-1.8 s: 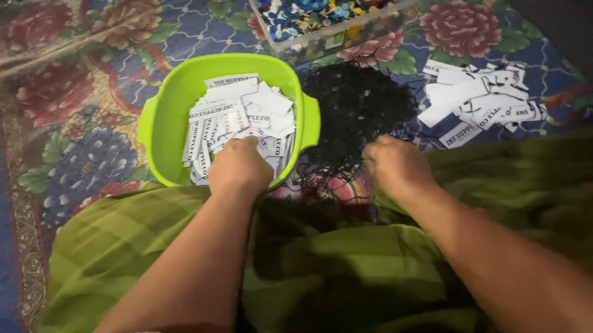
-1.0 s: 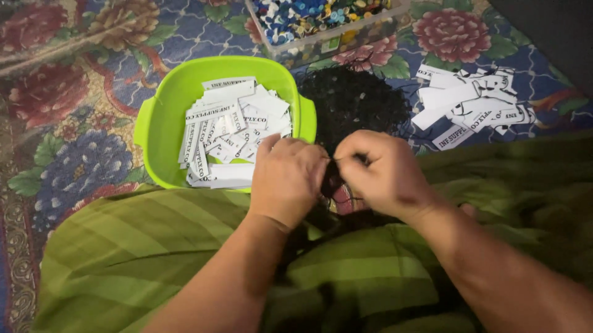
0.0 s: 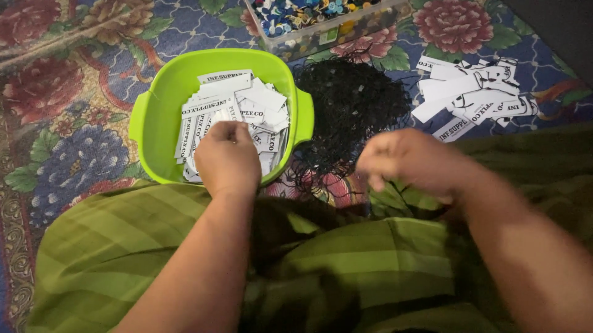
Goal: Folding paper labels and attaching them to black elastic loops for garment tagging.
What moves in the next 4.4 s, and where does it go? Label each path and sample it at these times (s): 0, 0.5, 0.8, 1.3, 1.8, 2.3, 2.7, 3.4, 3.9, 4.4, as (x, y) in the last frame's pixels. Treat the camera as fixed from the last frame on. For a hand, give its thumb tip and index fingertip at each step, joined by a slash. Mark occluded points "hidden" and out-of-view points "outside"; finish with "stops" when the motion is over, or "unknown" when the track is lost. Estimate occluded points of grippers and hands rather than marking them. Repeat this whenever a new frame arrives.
white printed paper label: hidden hidden hidden hidden (299, 123) (323, 128) (333, 142) (345, 181) (338, 181) (335, 189)
black elastic loop: (357, 179) (390, 141) (376, 130) (377, 138) (363, 147) (356, 149) (352, 170) (349, 168) (352, 154) (348, 156)
left hand: (241, 131)/(242, 133) (266, 153)/(251, 126) (271, 152)/(243, 126) (263, 126)/(230, 111) (345, 165)/(351, 132) (312, 131)/(323, 125) (335, 140)/(329, 142) (349, 193)/(351, 186) (346, 173)/(355, 163) (345, 168)/(353, 158)
right hand: (365, 161)/(365, 175) (416, 116)/(421, 124) (396, 134)/(406, 142) (389, 127)/(385, 128) (383, 118)/(364, 138) (364, 148)/(362, 140) (356, 166)/(350, 167) (357, 173)/(351, 167) (365, 158)/(356, 153) (354, 162)/(352, 160)

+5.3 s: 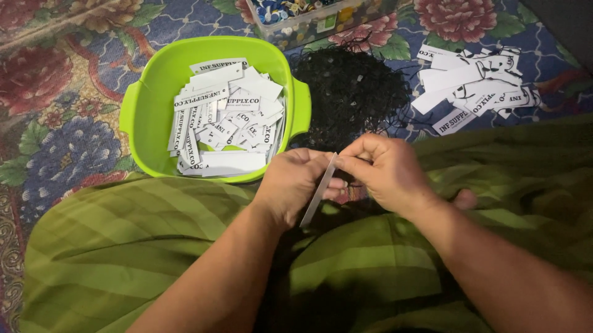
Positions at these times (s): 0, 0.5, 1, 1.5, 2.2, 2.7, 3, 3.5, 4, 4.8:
white printed paper label: (319, 191) (320, 193) (316, 195) (316, 197) (314, 190) (327, 199) (330, 203) (318, 188) (319, 186) (322, 182)
black elastic loop: hidden hidden hidden hidden hidden (332, 163) (335, 164) (361, 141) (332, 153) (336, 161)
left hand: (329, 156)/(333, 163) (333, 159)/(336, 165) (338, 165)/(340, 170) (334, 165)/(341, 173) (331, 162)/(333, 164) (324, 156)/(328, 164) (331, 161)/(332, 166) (327, 166)/(334, 160) (322, 151)/(332, 155) (343, 175)/(331, 153)
right hand: (342, 165)/(339, 161) (340, 161)/(338, 154) (337, 168)/(333, 159) (338, 169)/(335, 161) (342, 161)/(340, 152) (335, 173)/(334, 169) (339, 175)/(335, 172) (408, 113)/(398, 121) (338, 162)/(335, 155) (343, 169)/(338, 173)

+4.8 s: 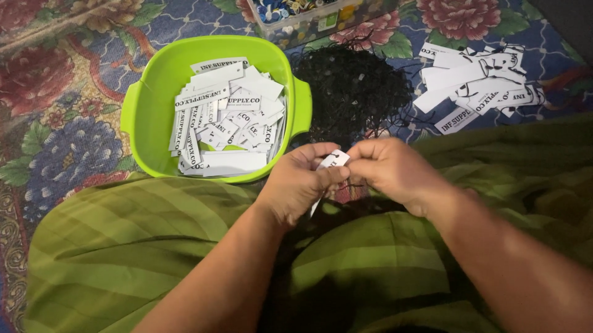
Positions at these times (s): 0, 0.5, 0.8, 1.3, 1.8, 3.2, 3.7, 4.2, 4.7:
white printed paper label: (326, 179) (332, 183) (342, 174) (325, 179) (336, 185) (336, 184) (326, 187) (339, 181) (339, 182)
black elastic loop: (340, 158) (338, 161) (346, 153) (330, 151) (344, 162) (347, 157) (332, 160) (343, 158) (342, 153)
left hand: (348, 172)/(335, 150) (331, 160)/(340, 158) (331, 152)/(344, 148) (332, 157)/(330, 153) (352, 174)/(346, 163) (343, 169)/(339, 153) (336, 166)/(332, 160) (336, 165)/(331, 143) (336, 155)/(337, 149)
right hand: (348, 166)/(342, 170) (341, 172)/(339, 173) (353, 161)/(349, 164) (347, 169)/(341, 173) (346, 169)/(341, 174) (353, 161)/(347, 167) (345, 165)/(344, 170) (344, 156)/(336, 162) (348, 157)/(337, 156)

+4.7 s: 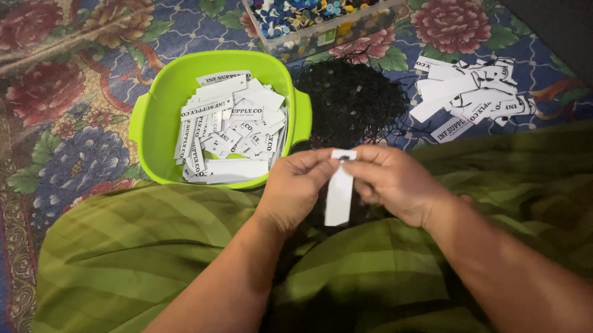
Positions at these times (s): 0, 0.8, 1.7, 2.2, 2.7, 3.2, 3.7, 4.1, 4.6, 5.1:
white printed paper label: (340, 189) (492, 86) stops
white printed paper label: (236, 168) hidden hidden (327, 167) (324, 169) (331, 163) (338, 157) (331, 181) (333, 175) (338, 176)
black elastic loop: hidden hidden (357, 125) (355, 139) (387, 131) (346, 152) (357, 151) (362, 149) (351, 147) (352, 160)
left hand: (337, 161)/(339, 155) (268, 161)/(244, 130) (253, 130)/(268, 107) (356, 166)/(363, 161) (340, 169)/(336, 183) (351, 162)/(354, 173) (355, 158)/(363, 156) (342, 156)/(343, 153) (342, 146)/(345, 152) (334, 142)/(332, 140)
right hand: (349, 163)/(338, 162) (389, 143)/(395, 119) (374, 107)/(370, 105) (372, 116)/(367, 111) (467, 76)/(463, 71) (354, 160)/(334, 147) (369, 157)/(361, 149) (374, 152)/(371, 153) (358, 151)/(354, 160) (361, 165)/(356, 166)

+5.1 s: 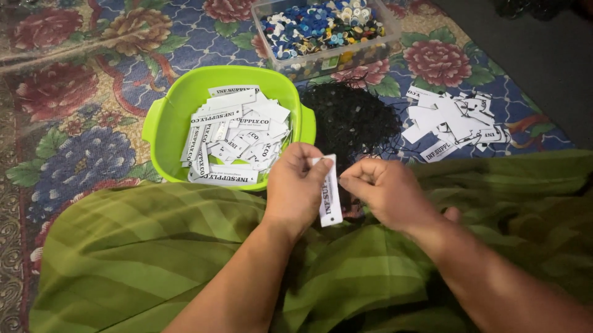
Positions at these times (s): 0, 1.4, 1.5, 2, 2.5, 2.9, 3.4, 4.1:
white printed paper label: (327, 191) (332, 178) (329, 177) (331, 206) (330, 213) (335, 218) (316, 207) (323, 200)
black elastic loop: (338, 179) (347, 167) (342, 173) (342, 175) (333, 183) (331, 182) (341, 174) (331, 176)
left hand: (324, 162)/(321, 161) (337, 180)/(336, 178) (327, 178)/(333, 171) (331, 180)/(348, 177) (329, 185)/(333, 187) (326, 180)/(329, 181) (308, 183)/(309, 170) (344, 176)/(337, 174)
right hand: (346, 184)/(342, 184) (352, 171)/(349, 171) (350, 178)/(348, 180) (351, 176)/(351, 182) (340, 188)/(335, 189) (342, 193)/(334, 186) (369, 161)/(378, 168) (327, 192)/(320, 192)

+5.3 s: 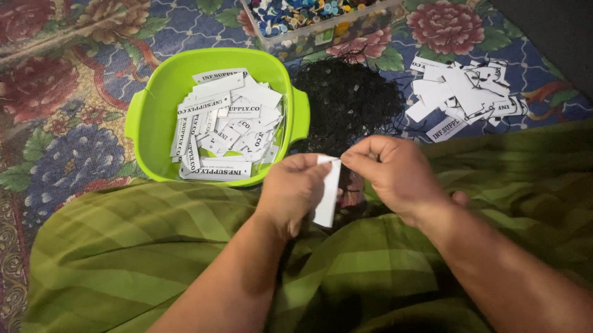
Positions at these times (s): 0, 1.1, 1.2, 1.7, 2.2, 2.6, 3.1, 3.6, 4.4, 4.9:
white printed paper label: (326, 191) (331, 193) (329, 190) (328, 188) (322, 190) (324, 194) (326, 186) (327, 192) (339, 170) (445, 95)
black elastic loop: (335, 160) (335, 161) (335, 160) (333, 156) (329, 158) (330, 157) (333, 156) (332, 164) (351, 142) hidden
left hand: (330, 164)/(328, 161) (323, 152)/(329, 161) (344, 158)/(346, 164) (320, 149)/(330, 152) (315, 146)/(330, 155) (318, 144)/(323, 158) (321, 148)/(327, 154) (332, 156)/(339, 167) (322, 140)/(321, 131) (271, 149)/(242, 126)
right hand: (346, 157)/(345, 160) (337, 165)/(332, 167) (331, 167)/(325, 169) (342, 158)/(337, 163) (335, 168)/(329, 173) (335, 162)/(327, 163) (337, 161)/(330, 163) (336, 172)/(328, 167) (359, 150)/(357, 150) (429, 119)/(421, 120)

